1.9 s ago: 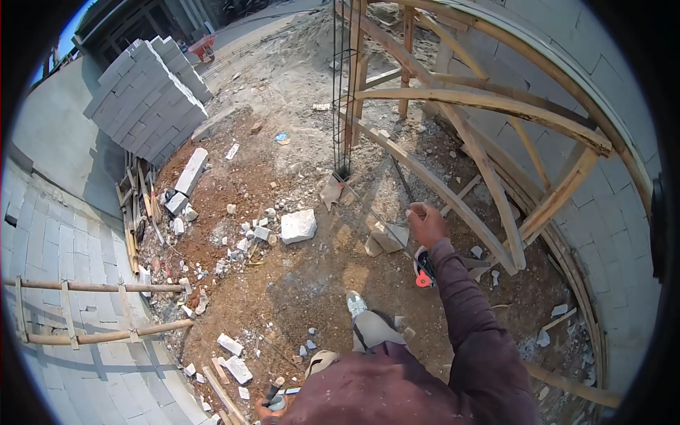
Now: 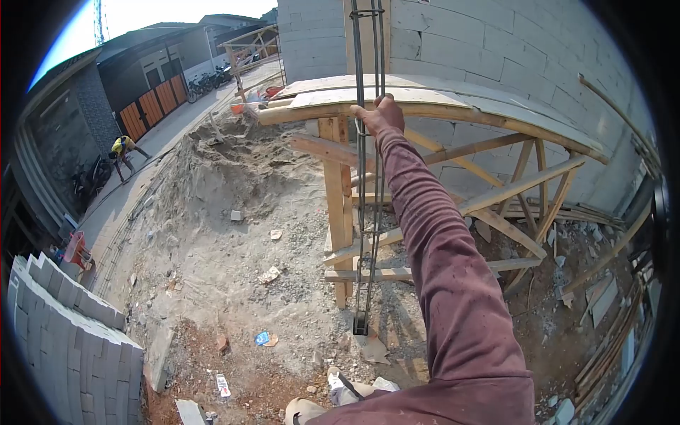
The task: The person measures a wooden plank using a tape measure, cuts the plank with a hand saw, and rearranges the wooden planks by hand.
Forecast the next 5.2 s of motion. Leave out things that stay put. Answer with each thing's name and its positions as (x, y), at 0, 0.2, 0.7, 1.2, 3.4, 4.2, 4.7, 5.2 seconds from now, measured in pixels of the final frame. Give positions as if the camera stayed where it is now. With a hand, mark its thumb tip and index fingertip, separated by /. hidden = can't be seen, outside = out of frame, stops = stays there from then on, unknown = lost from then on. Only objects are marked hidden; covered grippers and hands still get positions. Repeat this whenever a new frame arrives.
teal tape measure with yellow tape: hidden hidden (237, 416) (219, 397) hidden hidden hidden hidden
hammer with black-taped wooden handle: hidden hidden (232, 419) (223, 394) hidden hidden hidden hidden
left hand: (255, 424)/(260, 424) (236, 423)/(240, 423) (223, 403)/(232, 405) (212, 379)/(219, 382) unknown
right hand: (352, 109)/(377, 107) (356, 112)/(382, 114) (370, 154)/(397, 150) (339, 180)/(371, 183) unknown

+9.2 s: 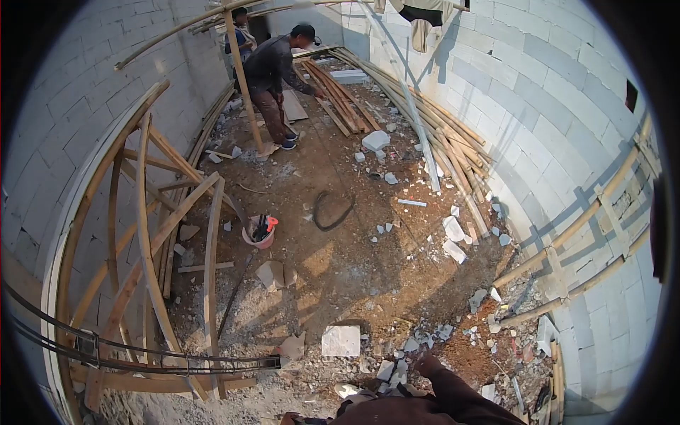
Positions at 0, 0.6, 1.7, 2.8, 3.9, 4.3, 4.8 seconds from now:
hand saw with wooden handle: (242, 214) (242, 214) (242, 214) (242, 214) (246, 193) (281, 158) (313, 160)
pink bucket of tools: (259, 231) (259, 231) (259, 231) (259, 231) (258, 231) (257, 222) (251, 175)
teal tape measure with yellow tape: hidden hidden (286, 350) (251, 204) (274, 235) (272, 226) (258, 181)
hammer with black-taped wooden handle: (312, 421) (316, 419) (285, 343) (252, 191) (269, 226) (266, 217) (261, 171)
left hand: (297, 411)/(300, 415) (290, 404)/(296, 406) (267, 342)/(277, 338) (241, 201)/(248, 203) (265, 234)/(271, 237) (265, 226)/(268, 228) (253, 179)/(256, 181)
right hand: (414, 369)/(416, 368) (414, 367)/(417, 368) (357, 247)/(362, 248) (255, 182)/(258, 185) (243, 197)/(246, 198) (280, 156)/(283, 157) (310, 158)/(314, 163)

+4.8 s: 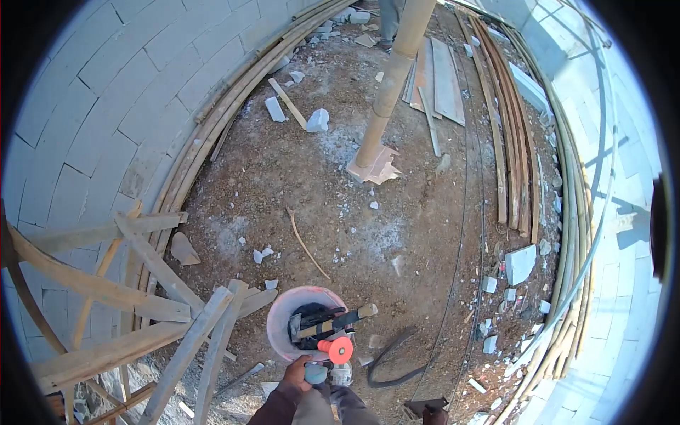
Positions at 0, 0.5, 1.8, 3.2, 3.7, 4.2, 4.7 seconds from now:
hand saw with wooden handle: (427, 410) (408, 276) (329, 68) outside outside (465, 7) (482, 18)
pink bucket of tools: (308, 324) (286, 213) (236, 132) hidden hidden hidden hidden
teal tape measure with yellow tape: (314, 373) (298, 261) (249, 153) hidden outside (470, 11) (490, 19)
hammer with black-taped wooden handle: (335, 322) (314, 212) (241, 128) hidden hidden hidden hidden
left hand: (308, 355)/(313, 354) (289, 243)/(293, 244) (247, 141)/(253, 147) outside/(352, 2) outside (471, 10)/(472, 16) (491, 20)/(486, 27)
right hand: (426, 407)/(425, 407) (407, 277)/(408, 273) (325, 69)/(327, 68) outside outside (469, 4)/(471, 12) (490, 9)/(493, 17)

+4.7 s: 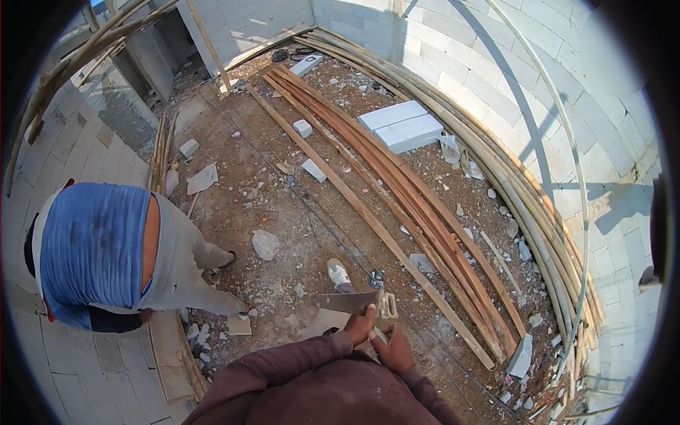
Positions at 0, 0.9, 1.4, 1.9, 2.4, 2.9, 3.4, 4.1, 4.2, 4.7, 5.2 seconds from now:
hand saw with wooden handle: (353, 304) (243, 124) (231, 105) (195, 167) (190, 125) (196, 108) (203, 87) (201, 95) (201, 94) (209, 91) (211, 92)
teal tape measure with yellow tape: (381, 338) (378, 218) (374, 174) (343, 154) (288, 119) (275, 111) (270, 85) (252, 87) (252, 88) (257, 92) (272, 107)
left hand: (374, 305)/(373, 316) (252, 116)/(259, 124) (234, 103)/(239, 109) (206, 165)/(203, 175) (199, 124)/(198, 134) (203, 107)/(201, 115) (209, 87)/(206, 93) (206, 95)/(204, 100) (207, 94)/(204, 99) (216, 92)/(211, 98) (215, 95)/(212, 99)
right hand: (371, 334)/(385, 333) (432, 244)/(436, 251) (362, 172)/(371, 185) (337, 150)/(345, 159) (284, 114)/(288, 126) (273, 107)/(277, 116) (267, 82)/(272, 88) (252, 85)/(254, 89) (252, 86)/(253, 90) (256, 90)/(258, 94) (271, 104)/(273, 110)

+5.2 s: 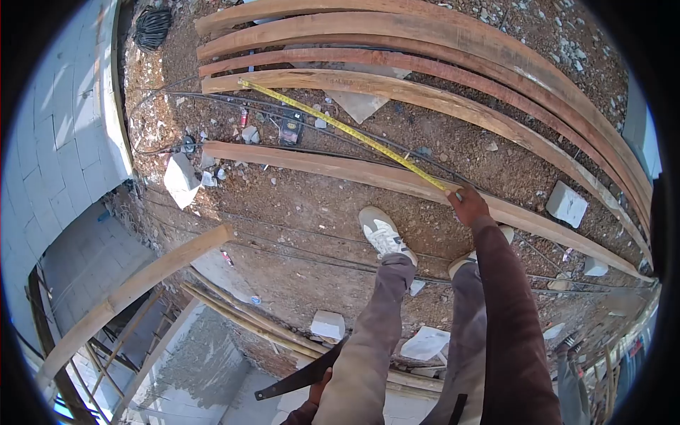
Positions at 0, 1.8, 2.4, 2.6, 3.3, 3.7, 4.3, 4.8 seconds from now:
hand saw with wooden handle: (306, 375) hidden (362, 319) (366, 356) (370, 348) (373, 311) (403, 263) (417, 265)
teal tape measure with yellow tape: (456, 195) hidden (477, 343) (487, 335) (449, 341) (401, 323) (409, 292) (423, 292)
long rough light-brown wooden plank: (467, 110) (467, 110) (467, 110) (467, 110) (467, 110) (467, 110) (550, 153) (573, 190)

